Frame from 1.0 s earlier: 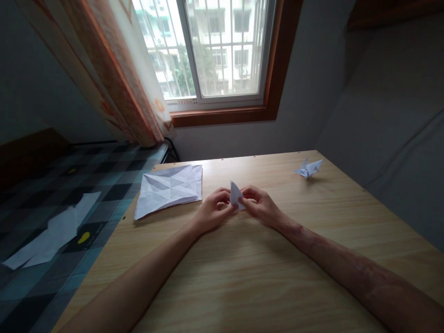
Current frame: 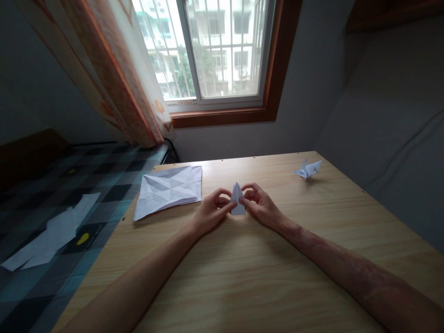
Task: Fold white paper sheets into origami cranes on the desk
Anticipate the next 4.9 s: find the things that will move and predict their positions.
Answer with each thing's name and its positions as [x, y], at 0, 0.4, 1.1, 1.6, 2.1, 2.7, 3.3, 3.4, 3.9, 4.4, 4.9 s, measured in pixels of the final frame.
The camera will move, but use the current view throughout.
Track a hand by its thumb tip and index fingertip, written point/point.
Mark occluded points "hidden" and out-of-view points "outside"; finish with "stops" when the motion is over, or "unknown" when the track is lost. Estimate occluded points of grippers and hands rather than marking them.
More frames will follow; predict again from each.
left hand: [239, 205]/[233, 200] [238, 204]/[235, 188] [239, 210]/[241, 209] [236, 207]/[236, 207] [234, 203]/[234, 203] [232, 201]/[236, 209] [229, 196]/[234, 207] [231, 200]/[235, 205] [239, 205]/[238, 205] [229, 200]/[229, 208] [235, 201]/[233, 206]
right hand: [238, 200]/[241, 192] [240, 199]/[239, 186] [240, 198]/[242, 184] [239, 203]/[239, 204] [241, 203]/[238, 205] [237, 203]/[238, 205] [239, 202]/[239, 203] [244, 198]/[240, 198] [244, 197]/[239, 194] [243, 199]/[242, 185] [241, 200]/[242, 192]

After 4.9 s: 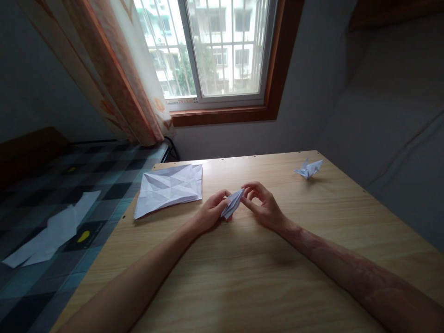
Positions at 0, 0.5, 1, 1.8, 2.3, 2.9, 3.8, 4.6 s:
left hand: [235, 199]/[233, 205] [236, 199]/[231, 207] [240, 204]/[235, 206] [241, 205]/[235, 214] [237, 201]/[237, 209] [237, 201]/[237, 208] [239, 200]/[238, 208] [238, 200]/[236, 211]
right hand: [241, 199]/[242, 190] [240, 197]/[244, 197] [243, 198]/[244, 199] [243, 199]/[246, 200] [241, 200]/[245, 200] [242, 198]/[244, 199] stops

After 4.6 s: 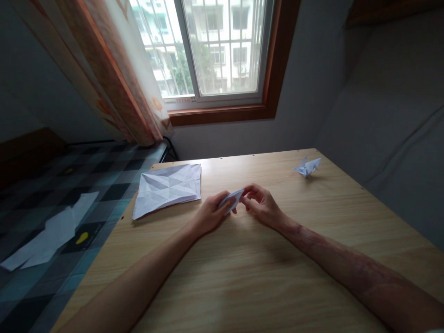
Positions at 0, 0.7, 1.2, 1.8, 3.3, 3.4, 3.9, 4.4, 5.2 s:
white origami crane: [232, 201] [233, 201] [232, 205] [234, 202] [233, 204] [234, 203] [234, 208] [238, 211] [235, 200]
left hand: [237, 200]/[235, 210] [236, 200]/[233, 210] [236, 198]/[234, 211] [235, 198]/[234, 210] [237, 200]/[232, 212] [237, 200]/[233, 211] [236, 201]/[237, 210] [235, 202]/[231, 207] [230, 200]/[228, 203]
right hand: [239, 198]/[241, 196] [239, 197]/[241, 198] [238, 201]/[242, 202] [238, 198]/[238, 200] [240, 198]/[242, 206] [240, 199]/[242, 206] [243, 194]/[242, 203] stops

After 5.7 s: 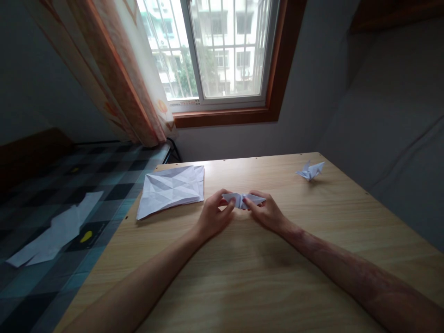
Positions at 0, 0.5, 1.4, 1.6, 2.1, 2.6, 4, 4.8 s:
left hand: [237, 200]/[235, 202] [238, 199]/[235, 203] [238, 200]/[238, 201] [238, 202]/[238, 201] [236, 203]/[235, 194] [240, 203]/[244, 200] [235, 199]/[239, 200] [238, 200]/[232, 209]
right hand: [244, 199]/[248, 208] [244, 202]/[242, 206] [242, 201]/[243, 199] [241, 202]/[239, 197] [240, 204]/[242, 203] [242, 200]/[247, 198] [243, 197]/[243, 200] [244, 201]/[247, 207]

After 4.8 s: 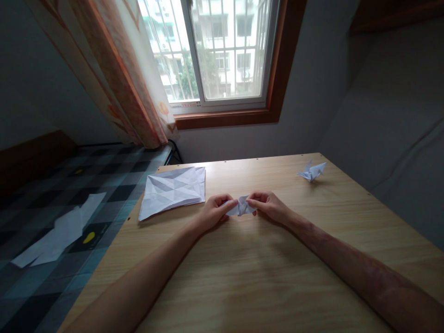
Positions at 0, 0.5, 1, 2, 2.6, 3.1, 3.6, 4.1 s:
white origami crane: [241, 206] [241, 202] [241, 203] [286, 197] [316, 186] [320, 187] stops
left hand: [240, 201]/[233, 210] [237, 198]/[231, 206] [238, 199]/[230, 208] [236, 198]/[232, 197] [237, 203]/[235, 201] [237, 209]/[240, 205] [236, 211]/[239, 205] [187, 202]/[187, 188]
right hand: [245, 202]/[249, 208] [251, 198]/[254, 205] [250, 199]/[256, 207] [303, 194]/[300, 191] [333, 185]/[337, 180] [340, 202]/[342, 205] [270, 213]/[262, 195] [255, 206]/[247, 189]

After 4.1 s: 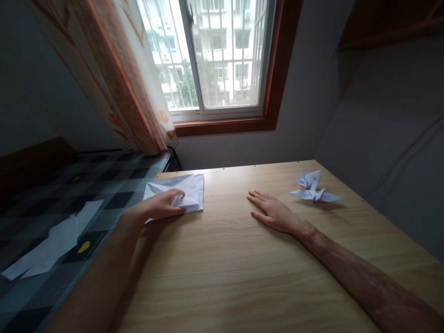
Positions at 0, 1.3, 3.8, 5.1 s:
creased white paper sheet: [177, 192] [243, 220] [245, 210] [242, 213]
left hand: [185, 210]/[186, 195] [242, 224]/[237, 200] [229, 227]/[223, 234] [239, 230]/[245, 209]
right hand: [253, 214]/[245, 196] [258, 206]/[254, 188] [271, 220]/[276, 228] [246, 224]/[245, 200]

